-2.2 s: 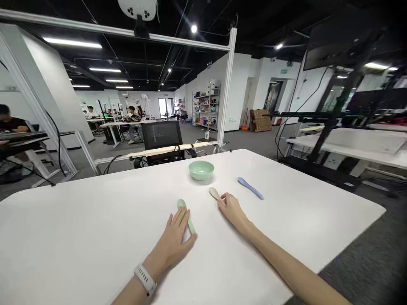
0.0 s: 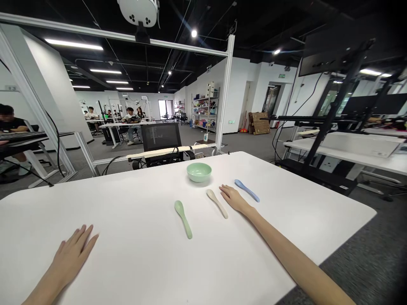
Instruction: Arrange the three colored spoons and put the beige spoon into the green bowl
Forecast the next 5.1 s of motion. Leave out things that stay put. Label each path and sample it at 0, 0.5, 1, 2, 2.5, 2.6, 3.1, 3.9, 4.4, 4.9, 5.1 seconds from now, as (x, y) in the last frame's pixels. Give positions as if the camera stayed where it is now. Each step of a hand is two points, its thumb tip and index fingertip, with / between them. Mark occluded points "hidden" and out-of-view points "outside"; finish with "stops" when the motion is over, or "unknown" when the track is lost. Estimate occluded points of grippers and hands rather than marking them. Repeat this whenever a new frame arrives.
beige spoon: (218, 203) (216, 200) (201, 171) (204, 174) (204, 174) (203, 174) (201, 166) (219, 199) (222, 203) stops
blue spoon: (247, 190) (247, 190) (247, 190) (247, 190) (247, 190) (247, 190) (247, 190) (247, 190) (244, 187) (183, 216) (175, 223)
right hand: (222, 192)/(218, 189) (219, 203)/(216, 199) (206, 171)/(204, 173) (225, 193)/(220, 191) (213, 171)/(210, 171) (207, 168)/(205, 170) (203, 169)/(204, 173) (219, 201)/(220, 203) (248, 190)/(249, 191) (183, 222)/(188, 222) (174, 222)/(182, 222)

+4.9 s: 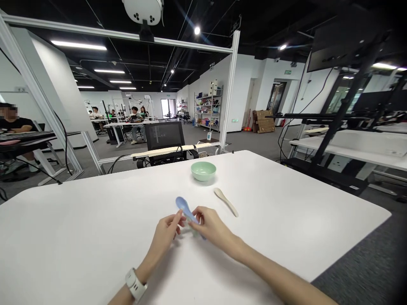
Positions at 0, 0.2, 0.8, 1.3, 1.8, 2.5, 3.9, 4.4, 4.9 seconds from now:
beige spoon: (226, 202) (226, 202) (226, 202) (226, 202) (226, 202) (226, 202) (226, 202) (226, 202) (215, 170)
green spoon: (188, 216) (188, 216) (216, 189) (251, 188) (250, 189) (250, 188) (245, 190) stops
blue spoon: (189, 214) (180, 221) (188, 218) stops
left hand: (183, 209)/(185, 225) (182, 210)/(176, 227) (182, 210)/(183, 220) (182, 209)/(184, 219) (183, 208)/(185, 218) (183, 208)/(184, 217) (98, 235)/(97, 225) stops
right hand: (188, 221)/(194, 221) (179, 220)/(188, 220) (220, 193)/(218, 189) (251, 188)/(248, 186) (253, 190)/(249, 191) (253, 190)/(249, 188) (228, 191)/(223, 189) (226, 193)/(224, 188) (217, 173)/(216, 172)

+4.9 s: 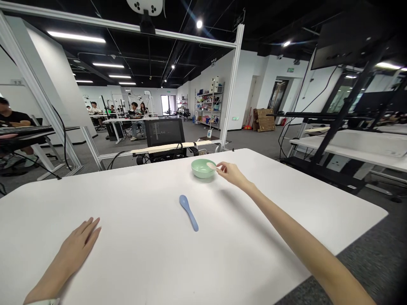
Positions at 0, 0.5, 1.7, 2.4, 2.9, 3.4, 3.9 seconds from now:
beige spoon: (216, 168) (204, 169) (209, 171) (204, 169) (249, 173) (235, 181) (227, 186)
green spoon: (248, 187) (248, 187) (248, 187) (248, 187) (248, 187) (228, 188) (221, 195)
right hand: (218, 171)/(216, 169) (207, 168)/(206, 167) (228, 181)/(223, 179) (207, 168)/(206, 168) (250, 177)/(251, 180) (234, 192)/(237, 193) (228, 198)/(230, 199)

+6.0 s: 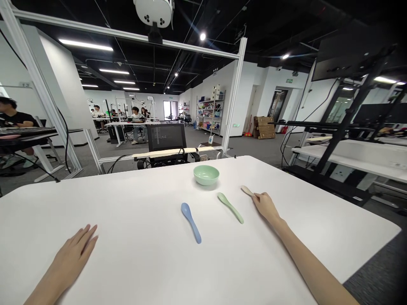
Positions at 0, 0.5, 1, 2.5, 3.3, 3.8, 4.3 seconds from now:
right hand: (252, 195)/(252, 201) (254, 194)/(253, 193) (232, 203)/(235, 201) (231, 204)/(233, 203) (232, 203)/(233, 202) (234, 199)/(229, 195) (235, 199)/(229, 196)

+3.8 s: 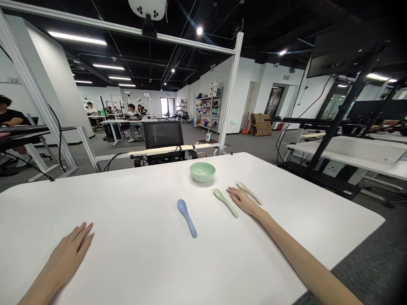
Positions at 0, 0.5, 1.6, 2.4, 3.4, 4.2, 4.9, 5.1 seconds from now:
beige spoon: (249, 191) (249, 191) (207, 173) (208, 174) (204, 174) (248, 189) (247, 188) (250, 191)
right hand: (230, 194)/(225, 191) (230, 194)/(225, 192) (206, 172)/(206, 173) (228, 195)/(222, 192) (206, 173)/(206, 173) (247, 189)/(249, 194) (250, 189)/(251, 188) (244, 189)/(245, 188)

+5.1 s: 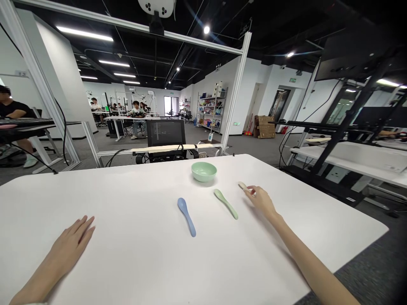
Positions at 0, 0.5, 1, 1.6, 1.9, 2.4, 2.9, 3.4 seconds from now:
green spoon: (226, 203) (204, 202) (177, 220) (183, 219) (186, 218) stops
blue spoon: (187, 217) (187, 217) (187, 217) (209, 202) (218, 202) stops
left hand: (90, 230)/(91, 219) (159, 217)/(161, 221) (178, 212)/(175, 227) (178, 210)/(180, 222) (181, 210)/(182, 220) stops
right hand: (244, 191)/(245, 190) (204, 207)/(205, 197) (177, 217)/(181, 210) (210, 206)/(208, 197) (219, 206)/(218, 198) stops

